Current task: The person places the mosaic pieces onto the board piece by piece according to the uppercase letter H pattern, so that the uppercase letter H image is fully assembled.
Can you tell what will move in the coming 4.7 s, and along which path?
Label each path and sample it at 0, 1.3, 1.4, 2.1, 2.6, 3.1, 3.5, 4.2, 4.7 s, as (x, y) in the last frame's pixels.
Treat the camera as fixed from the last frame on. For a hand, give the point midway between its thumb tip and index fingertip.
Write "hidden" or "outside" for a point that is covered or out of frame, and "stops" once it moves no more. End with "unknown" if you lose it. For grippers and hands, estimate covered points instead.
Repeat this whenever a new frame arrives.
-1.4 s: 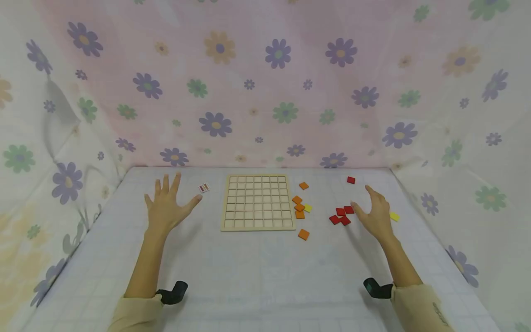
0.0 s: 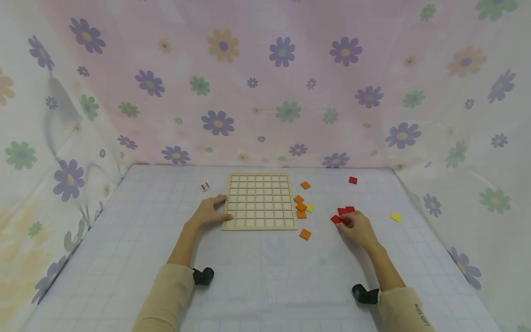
red square mosaic tile: (336, 219) (302, 197) (294, 194) (257, 186) (251, 186) (248, 188) (250, 185) stops
right hand: (346, 223) (307, 200) (298, 195) (260, 186) (254, 187) (252, 189) (252, 185) (269, 184) (329, 197)

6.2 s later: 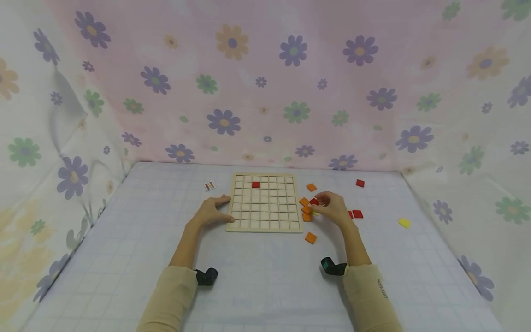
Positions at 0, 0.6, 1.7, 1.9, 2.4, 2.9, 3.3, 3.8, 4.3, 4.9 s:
red square mosaic tile: (314, 201) (286, 191) (257, 189) stops
right hand: (319, 203) (291, 192) (260, 190) (260, 190) (259, 192) (266, 192) (303, 196) (363, 209) (365, 215) (363, 213)

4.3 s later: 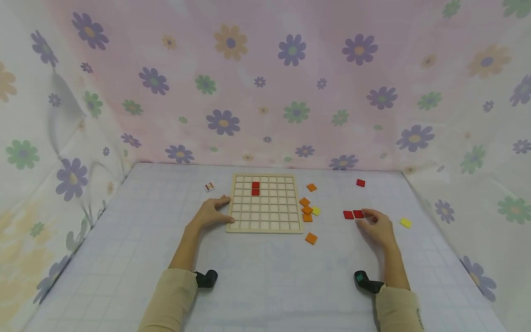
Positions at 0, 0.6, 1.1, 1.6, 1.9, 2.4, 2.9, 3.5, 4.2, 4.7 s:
red square mosaic tile: (358, 214) (358, 212) (357, 211) (350, 202) (341, 198) (326, 191) (310, 188) (293, 186) (271, 191) (258, 194)
right hand: (366, 215) (364, 213) (364, 211) (358, 203) (349, 198) (333, 193) (317, 190) (300, 188) (277, 193) (263, 197)

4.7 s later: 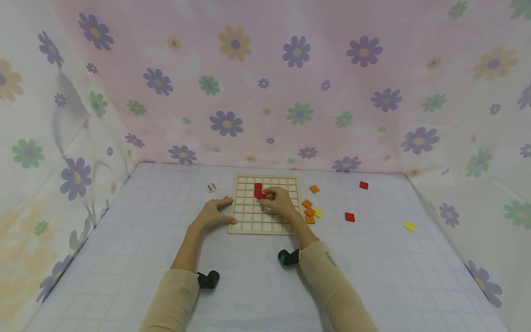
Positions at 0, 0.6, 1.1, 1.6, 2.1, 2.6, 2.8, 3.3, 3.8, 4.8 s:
red square mosaic tile: (350, 217) (350, 217) (350, 217) (350, 217) (350, 217) (350, 217) (350, 217) (350, 217) (348, 215) (331, 204)
right hand: (266, 198) (264, 200) (262, 201) (272, 197) (310, 199) (348, 205) (358, 208) (359, 218) (355, 216) (338, 205)

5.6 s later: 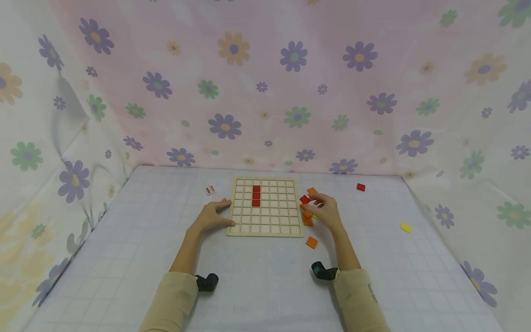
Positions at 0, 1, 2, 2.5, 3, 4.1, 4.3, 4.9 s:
red square mosaic tile: (304, 199) (280, 199) (260, 208) (257, 211) stops
right hand: (311, 202) (287, 201) (266, 210) (261, 214) (259, 214) (261, 210) (262, 209) (316, 193)

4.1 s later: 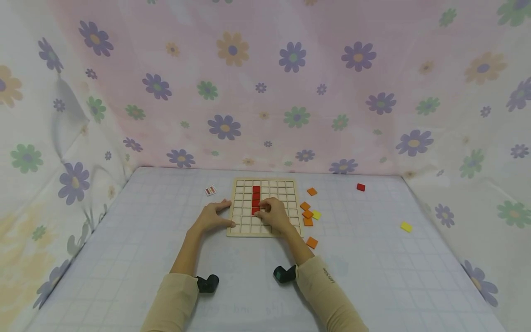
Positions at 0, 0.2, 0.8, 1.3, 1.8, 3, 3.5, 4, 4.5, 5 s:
red square mosaic tile: (361, 187) (361, 187) (361, 187) (361, 187) (361, 187) (355, 197) (344, 197) (332, 198) (319, 196) (296, 198)
right hand: (261, 210) (263, 210) (316, 193) (361, 188) (366, 187) (362, 198) (350, 198) (340, 198) (325, 197) (302, 200)

